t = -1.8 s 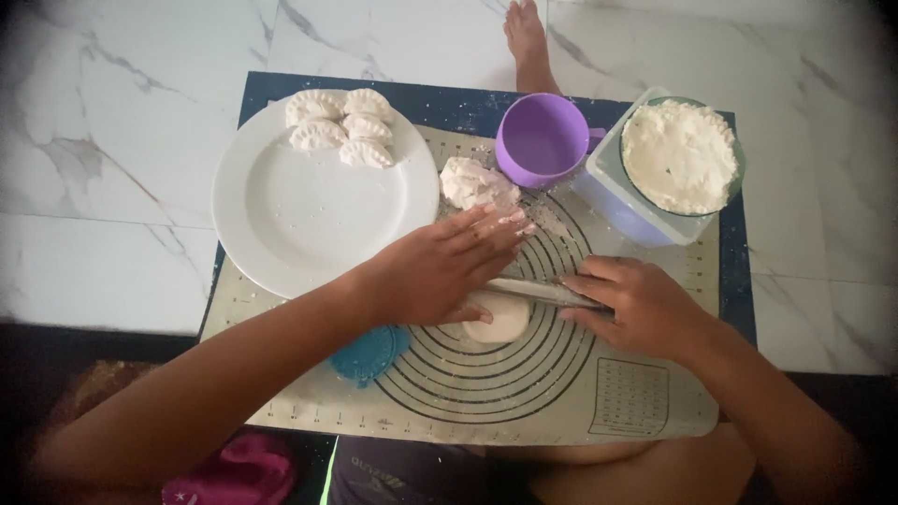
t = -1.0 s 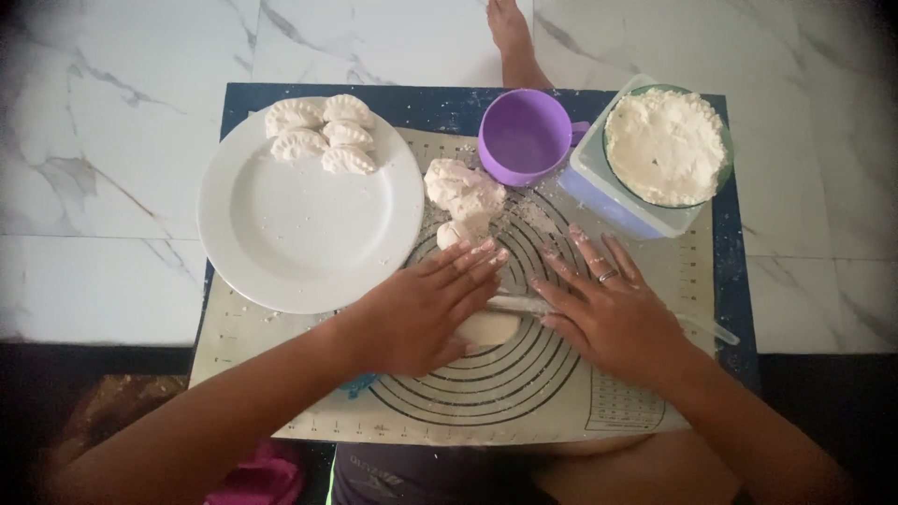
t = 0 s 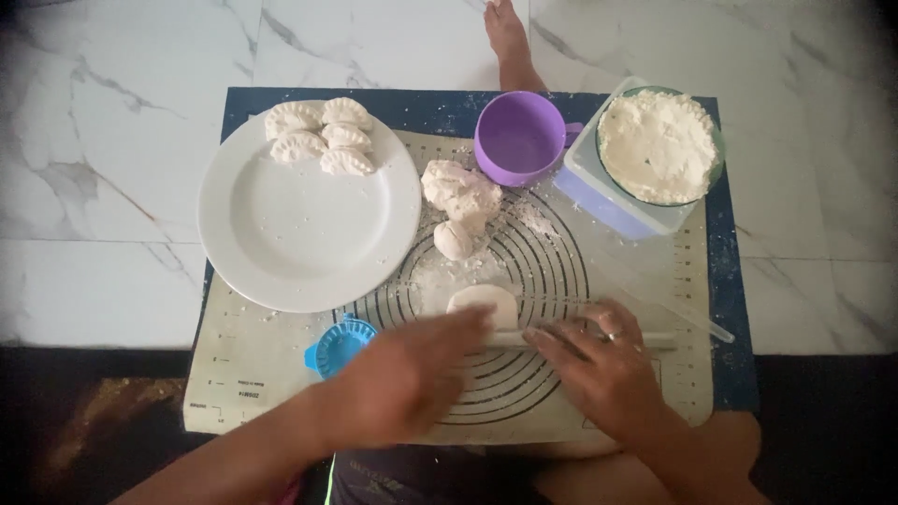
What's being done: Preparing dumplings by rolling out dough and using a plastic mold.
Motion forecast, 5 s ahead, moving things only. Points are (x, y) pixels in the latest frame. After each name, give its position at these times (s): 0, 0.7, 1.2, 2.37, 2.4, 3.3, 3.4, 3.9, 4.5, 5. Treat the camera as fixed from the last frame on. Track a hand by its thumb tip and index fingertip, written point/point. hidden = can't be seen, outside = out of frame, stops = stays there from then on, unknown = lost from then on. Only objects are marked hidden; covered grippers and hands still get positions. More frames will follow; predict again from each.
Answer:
metal rolling pin: (542, 339) (559, 356) (554, 353) (565, 341) (566, 341) (585, 338) (587, 339) (565, 344) stops
flat dough disc: (483, 311) (489, 313) (494, 321) (502, 318) stops
left hand: (452, 378)/(485, 332) (479, 301)/(472, 286) (511, 316)/(495, 295) (500, 358)/(507, 316) (502, 356)/(507, 316) (515, 320)/(513, 315) (515, 316)/(513, 312) (488, 259)/(492, 260) (450, 231)/(454, 212) (452, 241)/(456, 217)
right hand: (554, 358)/(532, 330) (550, 362)/(544, 349) (551, 361)/(540, 347) (572, 342)/(561, 324) (571, 342)/(561, 323) (570, 342)/(565, 320) (579, 342)/(567, 320) (566, 338)/(558, 329) (563, 342)/(555, 324) (567, 345)/(557, 324)

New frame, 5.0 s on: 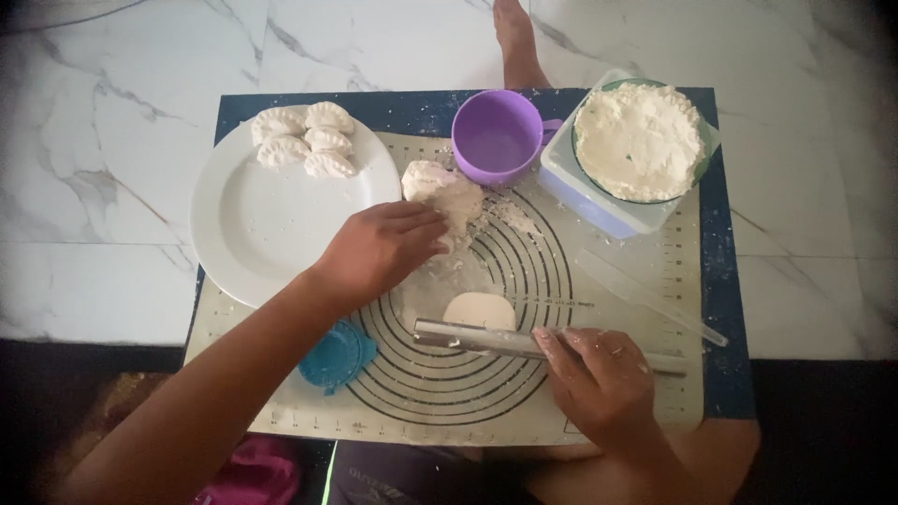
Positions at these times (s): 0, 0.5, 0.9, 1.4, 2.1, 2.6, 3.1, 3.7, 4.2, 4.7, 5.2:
metal rolling pin: (550, 348) (549, 345) (550, 345) (551, 343) (556, 340) (559, 321) (553, 299) (592, 297) (577, 285) stops
left hand: (437, 247)/(442, 223) (437, 251)/(444, 215) (437, 239)/(455, 211) (436, 250)/(420, 177) (446, 234)/(414, 156) (487, 304)/(515, 295) (535, 279)/(537, 268) (467, 274)/(467, 259) (425, 206)/(445, 198) (425, 222)/(436, 221) (418, 259)/(438, 235)
right hand: (556, 354)/(543, 331) (557, 349)/(542, 327) (560, 350)/(545, 329) (559, 342)/(549, 326) (561, 343)/(550, 323) (557, 342)/(564, 301) (559, 329)/(572, 295) (606, 301)/(597, 271) (591, 317)/(585, 315) (600, 328)/(591, 323) (601, 339)/(597, 306)

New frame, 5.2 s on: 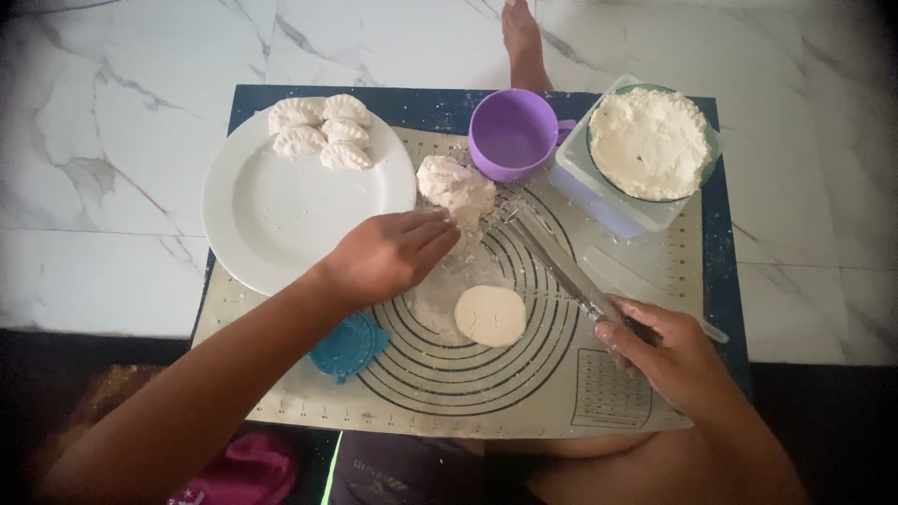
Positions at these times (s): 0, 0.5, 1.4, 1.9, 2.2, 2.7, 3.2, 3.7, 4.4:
metal rolling pin: (582, 289) (584, 284) (591, 284) (590, 286) (587, 286) (589, 288) (586, 288) (560, 308) (550, 302)
left hand: (433, 250)/(454, 227) (435, 276)/(474, 242) (412, 205)/(431, 163) (431, 204)/(428, 190) (438, 212)/(439, 208) (424, 202)/(432, 169) (438, 214)/(435, 172) (465, 253)/(487, 221) (485, 313)/(507, 259)
right hand: (605, 335)/(600, 304) (605, 331)/(597, 302) (612, 332)/(602, 300) (610, 333)/(604, 302) (611, 338)/(603, 304) (610, 338)/(603, 306) (609, 339)/(599, 307) (557, 322)/(561, 294) (539, 291)/(538, 260)

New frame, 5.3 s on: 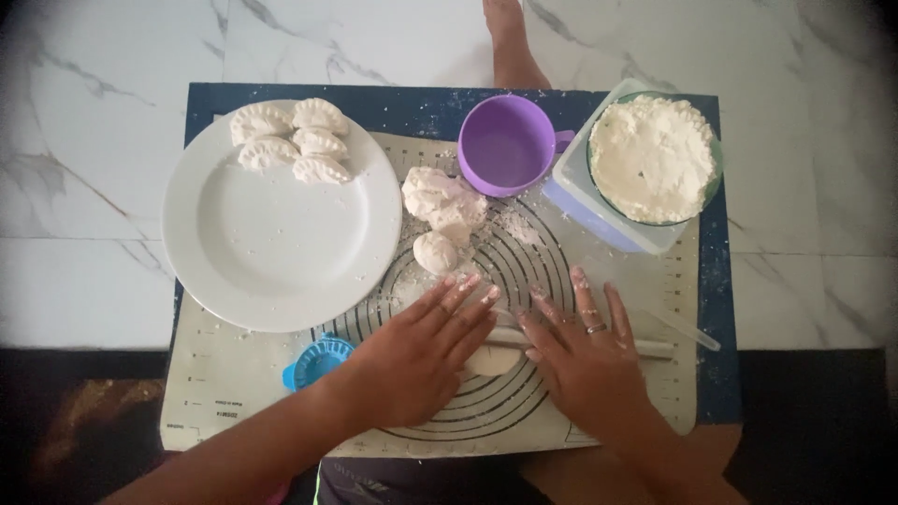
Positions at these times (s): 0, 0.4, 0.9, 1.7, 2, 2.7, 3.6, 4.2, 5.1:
metal rolling pin: (540, 341) (538, 354) (537, 371) (584, 353) (602, 328) (595, 321) (561, 332) (542, 325) (532, 370)
left hand: (467, 372)/(487, 312) (456, 408)/(485, 339) (452, 444)/(481, 376) (529, 354)/(539, 314) (547, 317)/(554, 298) (533, 303)/(535, 294) (443, 246)/(438, 233) (482, 337)/(505, 270) (463, 412)/(482, 340)
right hand: (527, 349)/(522, 308) (527, 380)/(521, 333) (529, 411)/(521, 364) (574, 364)/(577, 326) (583, 339)/(592, 306) (573, 332)/(577, 302) (566, 356)/(565, 322) (531, 332)/(532, 297) (520, 406)/(524, 346)

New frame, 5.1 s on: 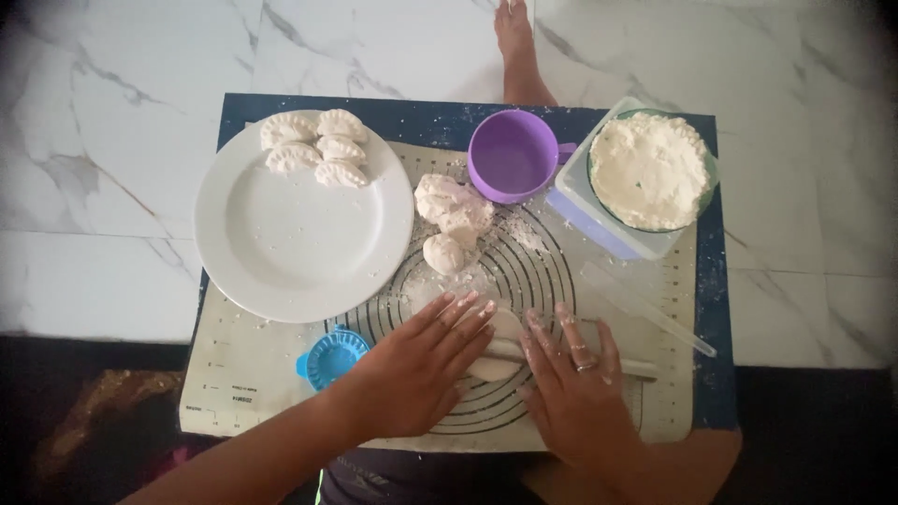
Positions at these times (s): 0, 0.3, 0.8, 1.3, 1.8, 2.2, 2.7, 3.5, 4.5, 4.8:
metal rolling pin: (530, 353) (524, 366) (521, 375) (528, 305) (530, 324) (514, 352) (505, 374) (514, 335) (517, 358) (582, 304)
left hand: (466, 389)/(485, 324) (456, 425)/(478, 357) (456, 371)/(465, 326) (494, 307)/(508, 252) (487, 329)/(502, 273) (468, 391)/(487, 324) (454, 438)/(473, 367) (485, 342)/(504, 279) (420, 273)/(412, 279) (402, 277)/(388, 263)
right hand: (518, 389)/(524, 332) (517, 418)/(521, 362) (535, 387)/(523, 360) (528, 319)/(522, 294) (518, 330)/(526, 275) (500, 391)/(514, 332) (520, 411)/(510, 368) (504, 333)/(514, 290) (545, 382)/(538, 348) (601, 349)/(601, 313)

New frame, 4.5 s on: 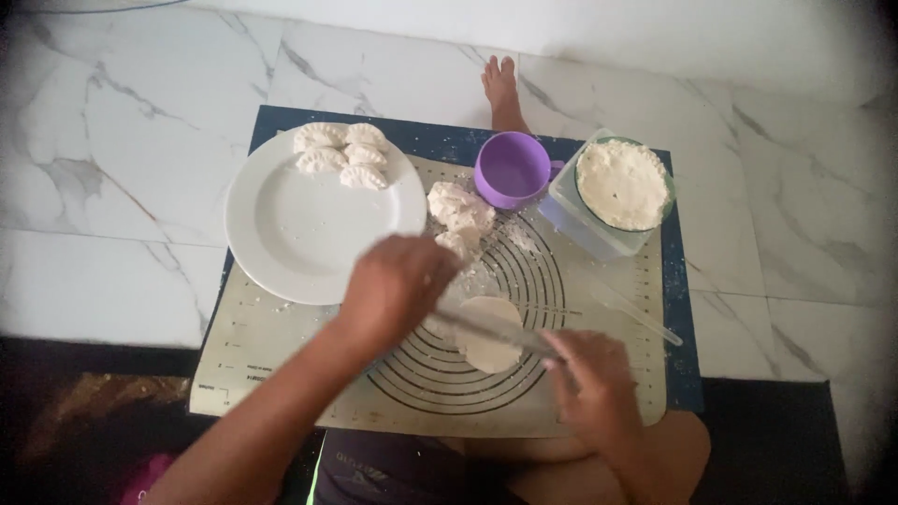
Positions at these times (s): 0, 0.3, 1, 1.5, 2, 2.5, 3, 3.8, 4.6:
metal rolling pin: (526, 341) (578, 296) stops
blue plastic dumpling mold: (358, 343) (358, 343) (361, 355) (400, 312) (481, 203) (474, 203) (476, 207) (478, 212) (480, 216)
left hand: (453, 258)/(445, 263) (435, 262)/(423, 250) (340, 349)/(317, 358) (380, 306)/(377, 284) (459, 195)/(462, 172) (453, 196)/(450, 177) (454, 199)/(454, 177) (460, 202)/(458, 183) (460, 206)/(460, 186)
right hand: (549, 364)/(545, 331) (594, 336)/(594, 304) (519, 349)/(525, 306) (457, 341)/(471, 302) (464, 343)/(469, 307) (472, 351)/(470, 319) (453, 348)/(511, 300) (465, 371)/(530, 303) (455, 379)/(512, 308)

